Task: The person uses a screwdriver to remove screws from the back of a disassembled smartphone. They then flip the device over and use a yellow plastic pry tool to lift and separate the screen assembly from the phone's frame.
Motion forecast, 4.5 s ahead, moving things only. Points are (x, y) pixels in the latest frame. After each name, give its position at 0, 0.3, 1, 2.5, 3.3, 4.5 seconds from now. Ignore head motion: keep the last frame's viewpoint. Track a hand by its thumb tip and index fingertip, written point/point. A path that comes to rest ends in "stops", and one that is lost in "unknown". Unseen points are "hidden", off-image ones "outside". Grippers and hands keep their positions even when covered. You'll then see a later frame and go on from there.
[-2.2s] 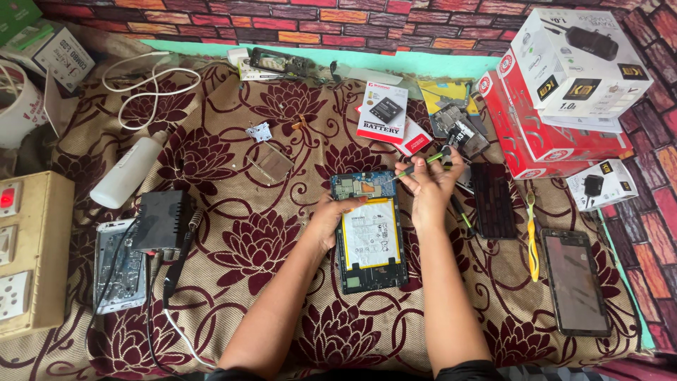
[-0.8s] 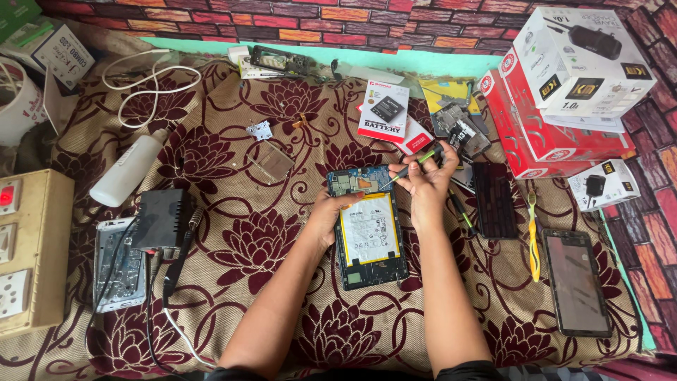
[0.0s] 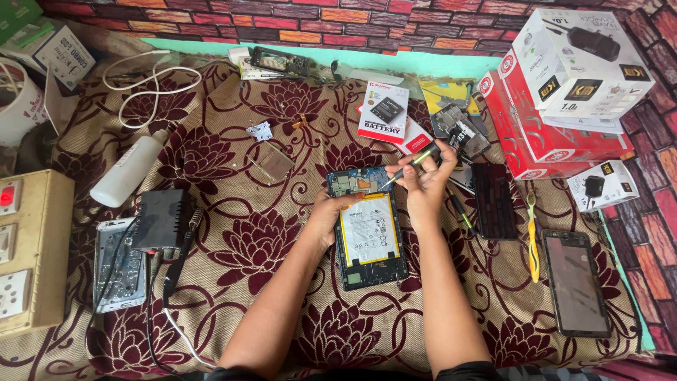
green and black screwdriver: (408, 167) (406, 167) (400, 171) (391, 172) stops
right hand: (406, 164)/(435, 141) (401, 167)/(428, 145) (388, 177)/(414, 159) (387, 176)/(398, 168) (389, 178)/(409, 162) (388, 175)/(404, 160)

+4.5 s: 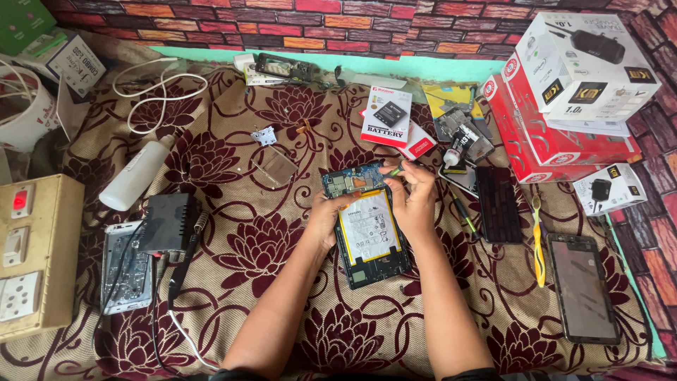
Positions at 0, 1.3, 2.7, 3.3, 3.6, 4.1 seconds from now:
green and black screwdriver: (395, 173) (396, 174) (417, 191) (405, 179) stops
right hand: (391, 180)/(407, 165) (390, 180)/(407, 166) (412, 202)/(418, 197) (393, 175)/(401, 179) stops

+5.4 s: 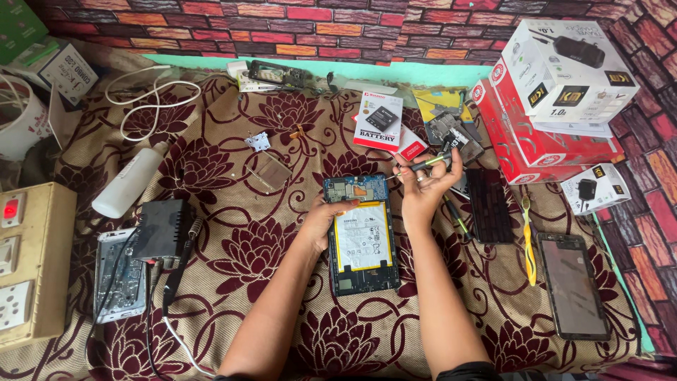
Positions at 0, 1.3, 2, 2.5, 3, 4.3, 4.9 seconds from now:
green and black screwdriver: (420, 166) (420, 165) (404, 170) (404, 169) (407, 169) stops
right hand: (405, 168)/(451, 149) (401, 170)/(447, 149) (399, 176)/(419, 163) (395, 174)/(416, 159) (398, 172)/(424, 159) stops

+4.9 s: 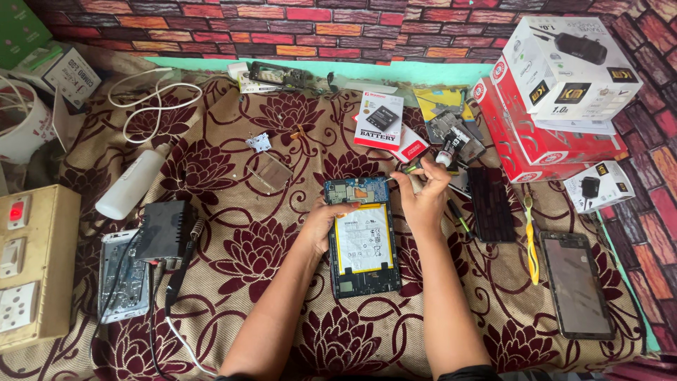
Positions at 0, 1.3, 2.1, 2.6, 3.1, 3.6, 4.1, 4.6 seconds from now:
opened tablet with exposed battery: (362, 236) (361, 238) (362, 237) (331, 198) (320, 189) (330, 186) (346, 149) (342, 147)
green and black screwdriver: (410, 170) (413, 171) (433, 172) (415, 176) (407, 194) hidden hidden hidden
left hand: (354, 208)/(353, 198) (356, 210)/(358, 202) (355, 207)/(353, 198) (306, 179)/(310, 172) (289, 176)/(296, 170) (290, 169)/(306, 162) (342, 191)/(328, 154) (338, 188)/(326, 151)
right hand: (400, 172)/(426, 161) (397, 173)/(425, 161) (425, 169)/(469, 161) (410, 172)/(429, 150) (407, 172)/(411, 158) (370, 188)/(365, 181) (384, 173)/(377, 162) (386, 172)/(376, 164)

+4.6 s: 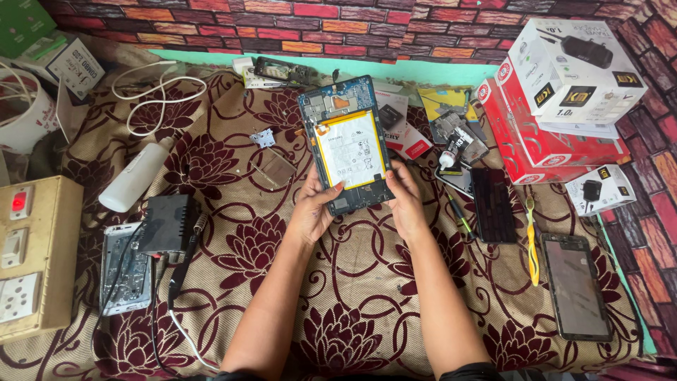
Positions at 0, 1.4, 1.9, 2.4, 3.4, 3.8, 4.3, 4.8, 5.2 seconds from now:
opened tablet with exposed battery: (347, 146) (338, 143) (353, 149) (374, 161) (363, 175) (363, 176) (362, 177) (363, 177) (406, 155)
left hand: (343, 187)/(331, 149) (335, 185)/(325, 147) (344, 191)/(338, 155) (357, 200)/(356, 163) (320, 173)/(329, 165) (321, 172)/(331, 165) (324, 172)/(331, 168) (319, 168)/(331, 166) (326, 172)/(334, 161)
right hand: (391, 171)/(381, 163) (363, 195)/(356, 180) (365, 194)/(362, 171) (396, 172)/(408, 150) (386, 181)/(381, 173) (386, 181)/(382, 172) (385, 182)/(381, 173) (388, 182)/(383, 172) (422, 170)/(420, 162)

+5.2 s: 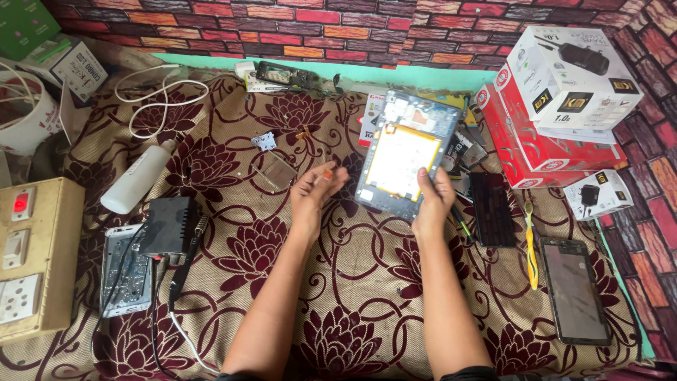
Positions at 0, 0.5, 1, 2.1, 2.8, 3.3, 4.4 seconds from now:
opened tablet with exposed battery: (406, 156) (379, 150) (344, 160) (371, 181) (335, 205) (339, 208) (375, 220)
green and black screwdriver: (462, 222) (462, 222) (462, 222) (462, 222) (462, 222) (452, 211) (437, 208)
left hand: (327, 173)/(335, 161) (371, 213)/(363, 167) (339, 181)/(342, 173) (331, 176)/(333, 165) (321, 187)/(339, 188) (327, 196)/(345, 189) (321, 179)/(352, 192)
right hand: (422, 170)/(419, 162) (380, 188)/(385, 181) (339, 209)/(343, 197) (388, 190)/(388, 173) (334, 226)/(334, 197) (452, 216)/(460, 211) (412, 229)/(418, 227)

